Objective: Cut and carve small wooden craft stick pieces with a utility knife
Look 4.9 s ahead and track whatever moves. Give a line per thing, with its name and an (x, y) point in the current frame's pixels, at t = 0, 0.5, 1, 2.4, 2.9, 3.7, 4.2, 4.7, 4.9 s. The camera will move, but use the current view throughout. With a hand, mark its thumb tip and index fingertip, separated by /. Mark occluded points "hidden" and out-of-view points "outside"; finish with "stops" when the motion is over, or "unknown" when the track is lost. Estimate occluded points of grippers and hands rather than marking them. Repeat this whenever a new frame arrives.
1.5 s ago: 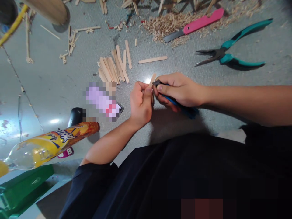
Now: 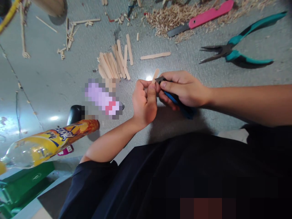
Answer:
blue and black utility knife: (174, 99) (175, 94) (173, 98) (173, 105) (170, 104) stops
left hand: (158, 82)/(153, 90) (160, 81)/(152, 92) (154, 82)/(150, 90) (160, 78)/(153, 89) (159, 78)/(152, 87) (156, 77)/(152, 89) (157, 77)/(152, 88) (159, 78)/(153, 88) (163, 78)/(153, 89)
right hand: (152, 83)/(161, 92) (156, 74)/(163, 83) (157, 79)/(161, 88) (152, 84)/(164, 94) (153, 84)/(161, 93) (154, 82)/(162, 92) (156, 83)/(163, 93) (152, 80)/(163, 93) (152, 81)/(163, 93)

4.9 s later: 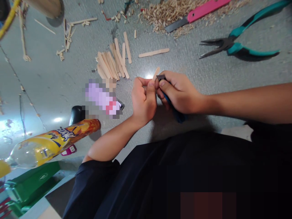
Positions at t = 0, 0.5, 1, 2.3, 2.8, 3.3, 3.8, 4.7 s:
blue and black utility knife: (169, 102) (173, 103) (174, 97) (176, 101) (175, 98) (174, 96) (176, 103) (173, 97)
left hand: (161, 75)/(152, 87) (155, 73)/(151, 87) (157, 76)/(151, 89) unknown

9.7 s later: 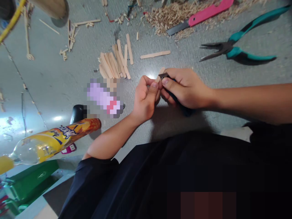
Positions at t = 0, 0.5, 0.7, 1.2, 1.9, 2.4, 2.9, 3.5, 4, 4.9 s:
blue and black utility knife: (175, 97) (176, 97) (176, 97) (179, 102) (179, 106) (178, 100) stops
left hand: (160, 78)/(153, 88) (158, 77)/(152, 87) (158, 79)/(151, 87) (155, 81)/(152, 88) (158, 80)/(152, 89) (157, 78)/(153, 90) (156, 76)/(151, 88) (158, 77)/(155, 89) (155, 77)/(154, 87) (155, 76)/(153, 86)
right hand: (155, 80)/(168, 92) (156, 78)/(164, 89) (156, 80)/(162, 90) (153, 84)/(167, 94) (152, 86)/(168, 96) (154, 83)/(163, 92) (153, 82)/(167, 92) (154, 85)/(167, 93) (155, 80)/(165, 91) (153, 86)/(169, 94)

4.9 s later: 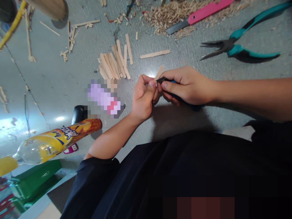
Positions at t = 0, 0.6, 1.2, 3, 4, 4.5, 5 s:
blue and black utility knife: (178, 97) (178, 97) (178, 101) (180, 104) (186, 99) (185, 103) (184, 102)
right hand: (153, 86)/(169, 94) (154, 81)/(166, 91) (154, 85)/(168, 93) (153, 85)/(161, 92) (154, 84)/(166, 92) (158, 89)/(164, 93) (158, 88)/(164, 93)

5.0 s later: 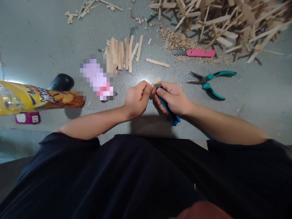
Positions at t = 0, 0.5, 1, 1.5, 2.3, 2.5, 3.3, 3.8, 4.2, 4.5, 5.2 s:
left hand: (153, 86)/(150, 94) (154, 88)/(151, 96) (154, 85)/(151, 97) (157, 84)/(151, 98) (156, 84)/(151, 97) (157, 84)/(151, 96) (157, 80)/(149, 95) (157, 85)/(149, 97) (159, 90)/(151, 98) (158, 91)/(151, 98) (157, 85)/(150, 97)
right hand: (152, 88)/(155, 94) (151, 91)/(156, 98) (153, 89)/(156, 97) (154, 90)/(157, 98) (153, 88)/(157, 97) (154, 87)/(157, 96) (158, 82)/(157, 92) (153, 88)/(154, 96) (155, 91)/(157, 98) (152, 94)/(156, 100) (154, 89)/(156, 96)

